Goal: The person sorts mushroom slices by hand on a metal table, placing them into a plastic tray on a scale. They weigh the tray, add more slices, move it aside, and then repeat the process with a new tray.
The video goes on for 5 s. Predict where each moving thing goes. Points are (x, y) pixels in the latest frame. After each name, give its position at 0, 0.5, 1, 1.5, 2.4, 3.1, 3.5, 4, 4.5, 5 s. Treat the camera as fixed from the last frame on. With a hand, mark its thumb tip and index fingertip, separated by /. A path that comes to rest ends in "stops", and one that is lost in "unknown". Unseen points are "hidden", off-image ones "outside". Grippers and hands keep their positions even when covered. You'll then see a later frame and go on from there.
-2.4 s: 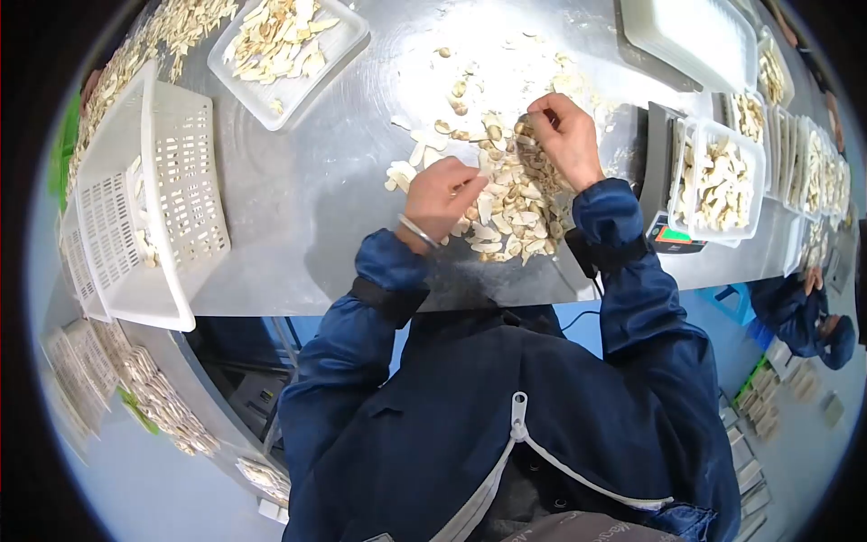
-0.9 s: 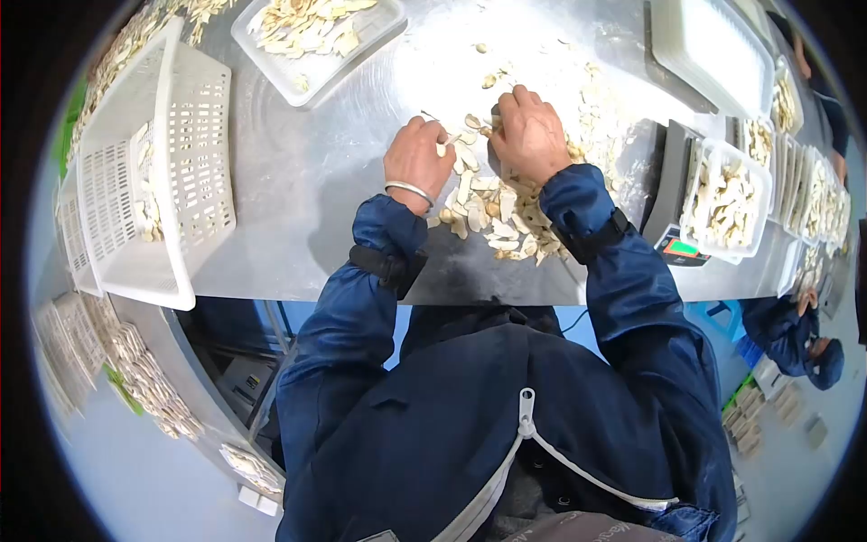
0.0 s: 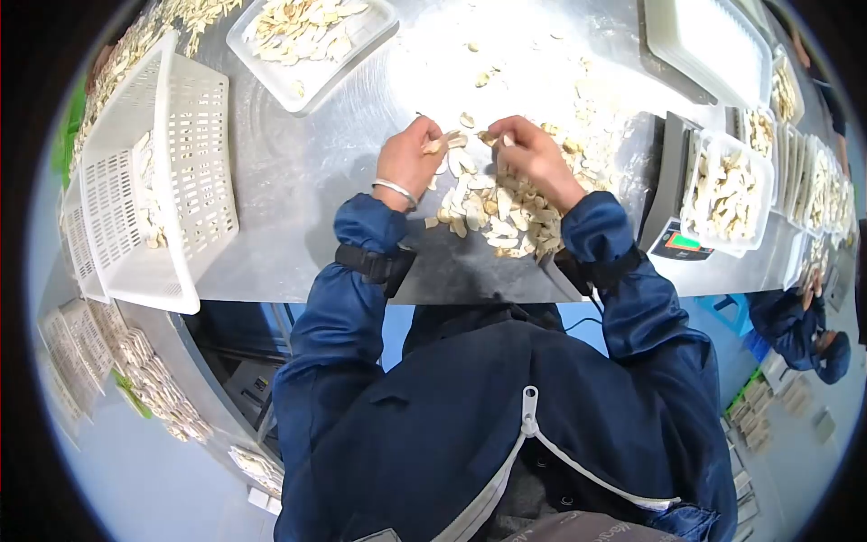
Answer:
handful of mushroom slices: (439, 144) (382, 195) (509, 192) (781, 196) (752, 212) (770, 203) (775, 205) hidden hidden hidden
left hand: (443, 146)/(436, 139) (376, 199)/(395, 184) (509, 148)/(536, 163) (794, 206)/(791, 194) (768, 204)/(763, 196) (782, 193)/(782, 185) (784, 207)/(783, 189) (770, 210)/(788, 180) (551, 151)/(544, 131) (499, 214)/(498, 205)
right hand: (501, 151)/(493, 137) (460, 173)/(460, 157) (614, 212)/(617, 189) (792, 263)/(802, 245) (757, 292)/(757, 282) (759, 292)/(761, 282) (760, 291)/(761, 282) (757, 289)/(757, 278) (679, 308)/(677, 307) (619, 226)/(616, 211)

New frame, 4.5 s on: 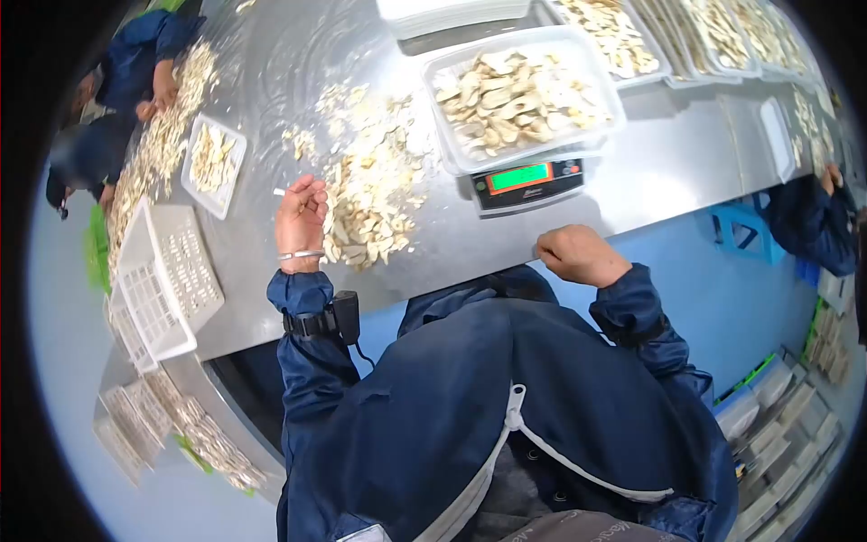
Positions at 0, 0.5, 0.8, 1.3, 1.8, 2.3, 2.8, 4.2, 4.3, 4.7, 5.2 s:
left hand: (300, 188)/(309, 173) (321, 239)/(322, 233) (360, 214)/(356, 203) (343, 202)/(340, 193) (314, 184)/(320, 182) (348, 169)/(343, 164) (345, 168)/(341, 164) (292, 231)/(313, 225) (297, 232)/(314, 227) (307, 248)/(320, 243) (297, 254)/(310, 256)
right hand: (549, 252)/(550, 253) (407, 203)/(397, 193) (389, 190)/(388, 183) (369, 179)/(364, 163) (359, 169)/(355, 155) (372, 155)/(366, 147) (377, 153)/(373, 146) (312, 220)/(314, 214) (305, 205)/(304, 196) (336, 188)/(331, 183) (319, 208)/(325, 195)

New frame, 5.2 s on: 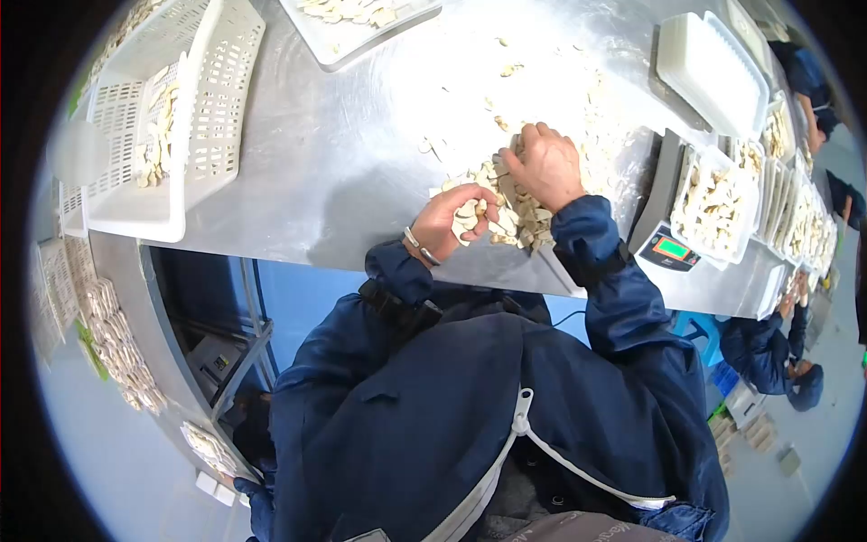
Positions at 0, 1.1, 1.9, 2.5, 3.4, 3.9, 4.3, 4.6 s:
small bunch of mushroom slices: (469, 217) (398, 166) (395, 150) (735, 193) hidden hidden hidden hidden
left hand: (471, 188)/(492, 203) (423, 162)/(426, 160) (424, 153)/(417, 153) (743, 211)/(737, 200) (752, 225)/(743, 226) (757, 236)/(746, 234) (737, 215)/(729, 218) (722, 239)/(716, 237)
right hand: (513, 151)/(529, 143) (517, 157)/(521, 147) (520, 166)/(518, 158) (758, 269)/(763, 267) (737, 305)/(739, 298) (741, 305)/(742, 297) (748, 281)/(752, 275) (742, 241)/(747, 235)

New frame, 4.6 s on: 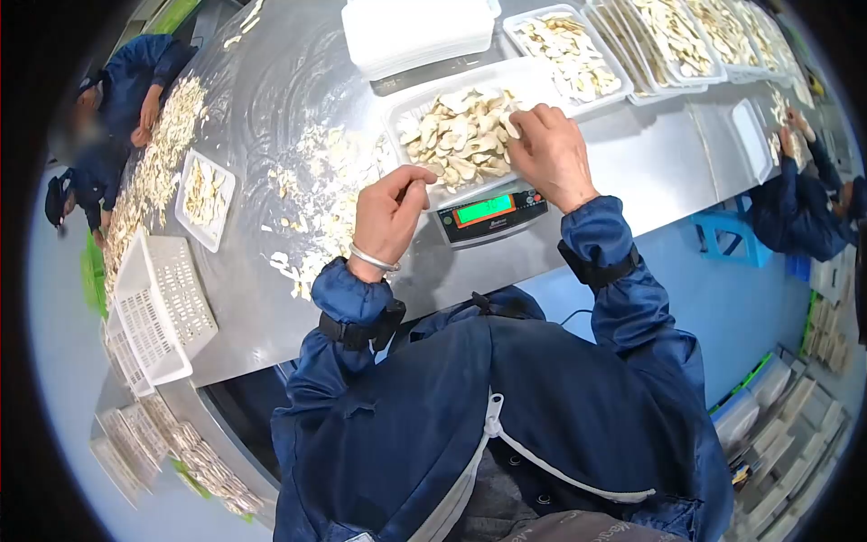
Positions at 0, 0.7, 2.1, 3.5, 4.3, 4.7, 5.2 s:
clear plastic tray of mushroom slices: (469, 134) (469, 134) (491, 129) (564, 87) (574, 39) stops
empty clear plastic tray: hidden hidden (418, 6) (418, 6) (418, 6) (416, 8) (436, 27)
left hand: (418, 184)/(431, 182) (422, 220)/(427, 221) (409, 167)/(386, 145) (458, 80)/(449, 70) (378, 219)/(381, 203) (329, 251)/(342, 233) (300, 253)/(314, 238)
right hand: (521, 136)/(518, 125) (538, 160)/(529, 140) (575, 138)/(573, 127) (630, 141)/(632, 137) (624, 119)/(627, 108) (433, 32)/(423, 21) (455, 5)/outside

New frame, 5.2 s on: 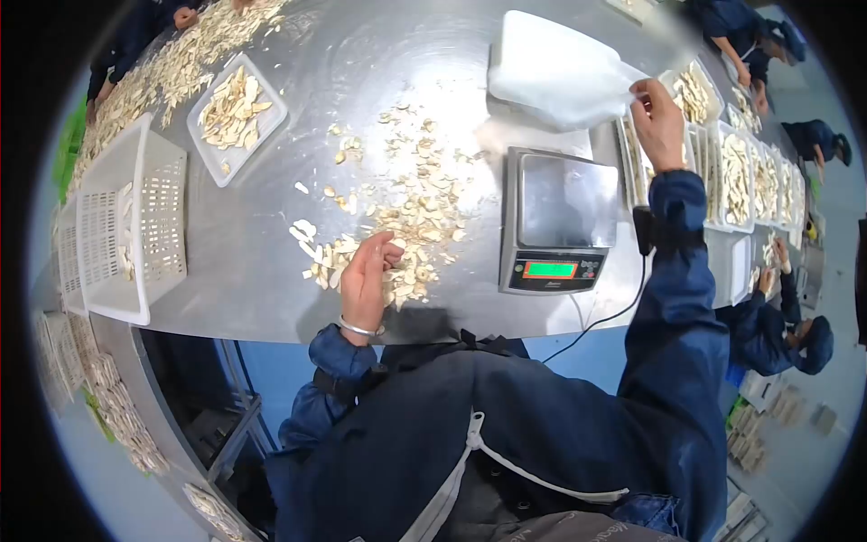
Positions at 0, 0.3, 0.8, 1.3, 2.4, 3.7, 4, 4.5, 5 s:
empty clear plastic tray: (580, 87) (571, 203) (569, 206) (570, 206) (567, 240) hidden hidden hidden hidden
empty clear plastic tray: hidden (579, 68) (573, 63) (568, 62) (596, 194) hidden hidden hidden hidden
left hand: (377, 248)/(391, 235) (516, 254)/(506, 213) (542, 285)/(553, 276) (540, 289)/(550, 277) (551, 287)/(558, 269) (241, 441)/(241, 438) (213, 443)/(213, 440) (218, 508)/(218, 505) (219, 506)/(223, 503)
right hand: (637, 101)/(635, 90) (645, 193)/(635, 180) (592, 104)/(585, 97) (588, 101)/(580, 92) (624, 242)/(628, 238) (237, 404)/(233, 405) (196, 406)/(192, 407) (178, 409)/(177, 409) (170, 436)/(169, 436)

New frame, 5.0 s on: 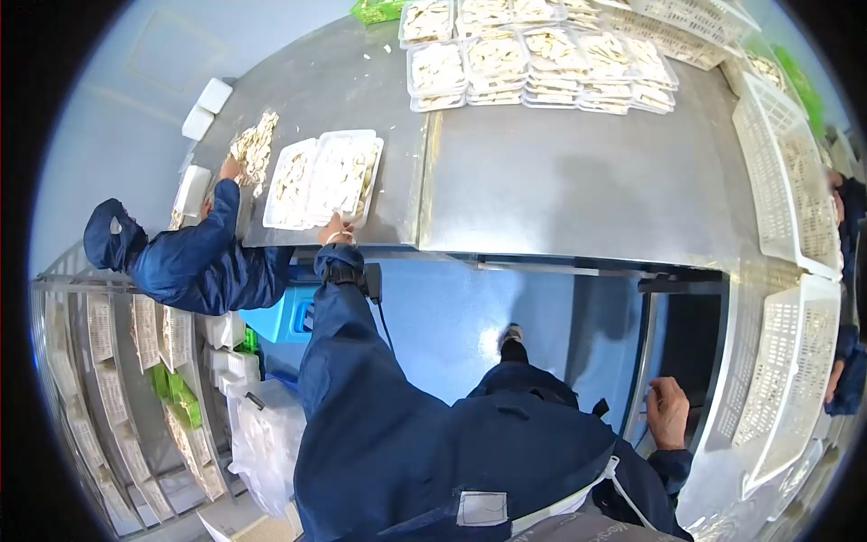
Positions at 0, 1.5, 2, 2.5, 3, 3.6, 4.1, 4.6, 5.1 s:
clear plastic tray of large white mushroom slices: (344, 178) (666, 442) (678, 494) outside (686, 482) (697, 484) (553, 364) (357, 192) (344, 178)
left hand: (333, 210)/(338, 217) (630, 434)/(629, 432) (665, 431)/(660, 433) (679, 454)/(672, 455) (669, 477)/(683, 465) (654, 513)/(665, 494) (486, 438)/(486, 415) (311, 229)/(319, 227) (308, 225)/(305, 220)
right hand: (656, 392)/(656, 387) (639, 506)/(638, 502) (645, 535)/(641, 534) outside (698, 507)/(699, 506) (719, 518)/(719, 515) (718, 493)/(715, 492) (662, 397)/(659, 398) (639, 364)/(637, 363)

